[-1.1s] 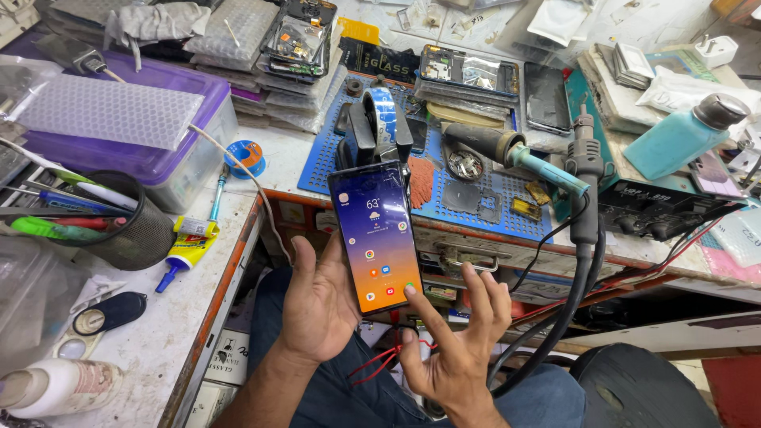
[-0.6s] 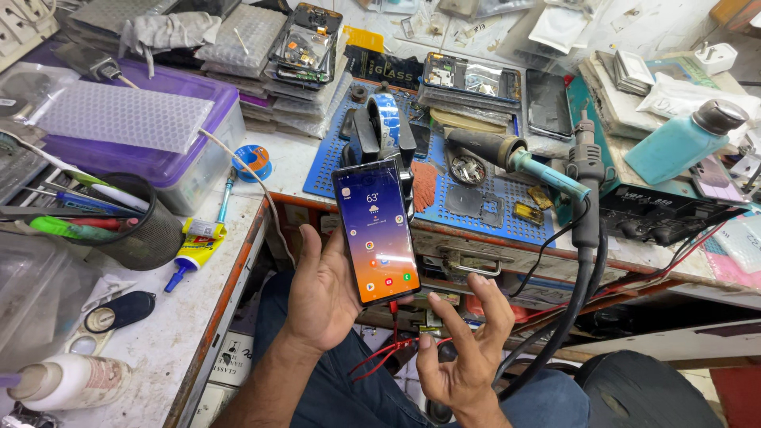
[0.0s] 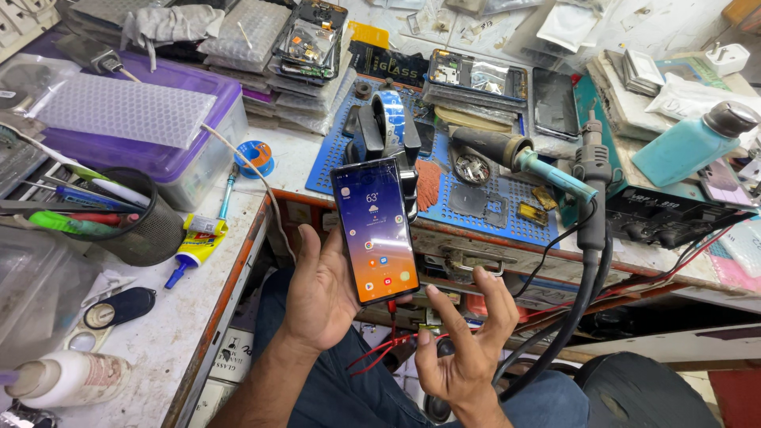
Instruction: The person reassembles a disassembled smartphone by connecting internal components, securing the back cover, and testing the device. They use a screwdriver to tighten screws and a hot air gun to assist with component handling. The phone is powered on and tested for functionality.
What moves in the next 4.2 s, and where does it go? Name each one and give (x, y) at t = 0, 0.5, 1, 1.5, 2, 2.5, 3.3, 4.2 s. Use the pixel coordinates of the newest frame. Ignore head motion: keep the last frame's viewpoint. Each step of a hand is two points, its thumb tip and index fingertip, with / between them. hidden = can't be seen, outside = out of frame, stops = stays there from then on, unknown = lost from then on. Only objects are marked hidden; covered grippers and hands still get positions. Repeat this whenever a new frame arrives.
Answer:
black smartphone: (375, 232) (381, 235) (379, 236) (379, 240) (371, 236) (370, 236) (374, 235) (382, 250)
left hand: (301, 227)/(375, 212) (305, 230)/(377, 213) (303, 235)/(377, 216) (308, 236)/(380, 219) (297, 234)/(369, 214) (295, 232)/(369, 214) (300, 235)/(370, 216) (339, 244)/(392, 243)
right hand: (424, 329)/(432, 291) (389, 327)/(393, 282) (369, 306)/(378, 254) (370, 317)/(384, 265) (358, 309)/(377, 257) (390, 308)/(412, 263) (382, 334)/(394, 304) (411, 249)/(415, 223)

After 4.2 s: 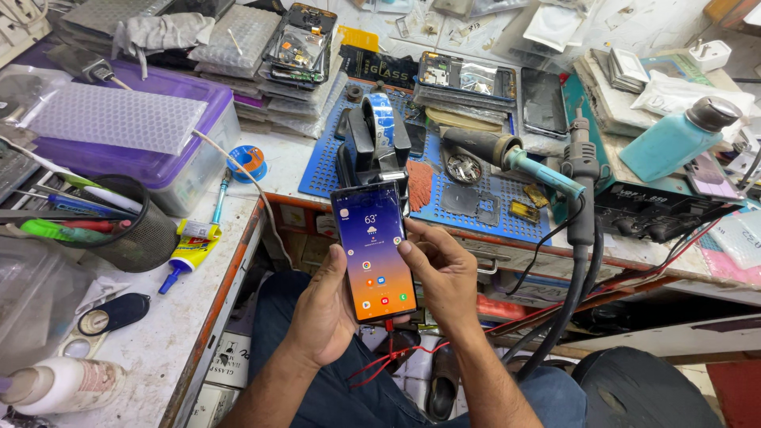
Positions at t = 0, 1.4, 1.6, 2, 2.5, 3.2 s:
black smartphone: (375, 251) (361, 208) (363, 211) (348, 216) (326, 236) (323, 242)
left hand: (331, 246)/(384, 244) (346, 195)/(361, 186) (346, 197)/(364, 188) (359, 221)/(346, 190) (359, 243)/(304, 211) (357, 252)/(305, 217)
right hand: (403, 249)/(407, 224) (393, 184)/(417, 176) (395, 182)/(423, 174) (404, 189)/(427, 173) (405, 267)/(445, 247) (403, 269)/(449, 232)

